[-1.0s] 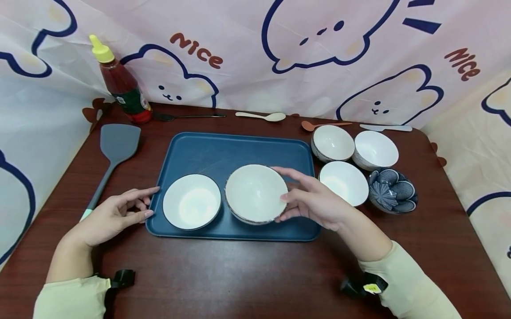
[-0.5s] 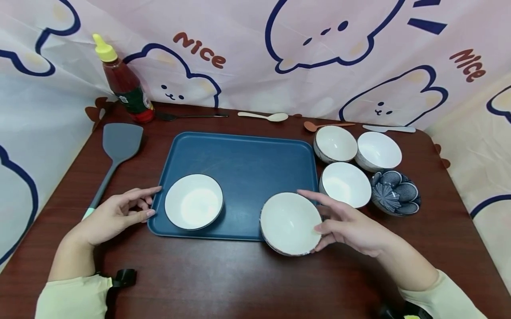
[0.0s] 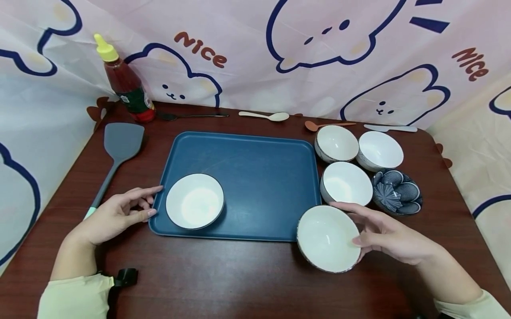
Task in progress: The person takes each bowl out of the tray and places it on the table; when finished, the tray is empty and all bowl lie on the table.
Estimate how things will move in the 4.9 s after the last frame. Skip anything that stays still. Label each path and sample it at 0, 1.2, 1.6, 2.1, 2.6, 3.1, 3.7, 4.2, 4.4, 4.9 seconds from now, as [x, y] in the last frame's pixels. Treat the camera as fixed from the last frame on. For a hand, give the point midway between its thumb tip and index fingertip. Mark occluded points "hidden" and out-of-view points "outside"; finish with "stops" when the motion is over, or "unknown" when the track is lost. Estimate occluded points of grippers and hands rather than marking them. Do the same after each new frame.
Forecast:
cream bowl with patterned rim: [328, 238] [353, 238] stops
right hand: [339, 220] [363, 221] [371, 217] [373, 208] [340, 198] [298, 193] [247, 183] [215, 187] [207, 188] [212, 186]

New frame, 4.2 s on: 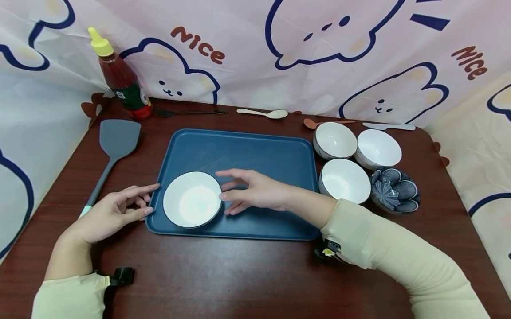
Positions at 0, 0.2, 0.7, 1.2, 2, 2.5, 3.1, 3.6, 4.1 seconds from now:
white bowl with thin dark rim: [192, 199] [193, 200] [200, 198] [221, 200] [278, 201] [323, 209] [371, 217] [407, 223] [423, 242]
right hand: [213, 186] [205, 186] [210, 185] [232, 186] [291, 186] [338, 194] [385, 203] [419, 211] [429, 223]

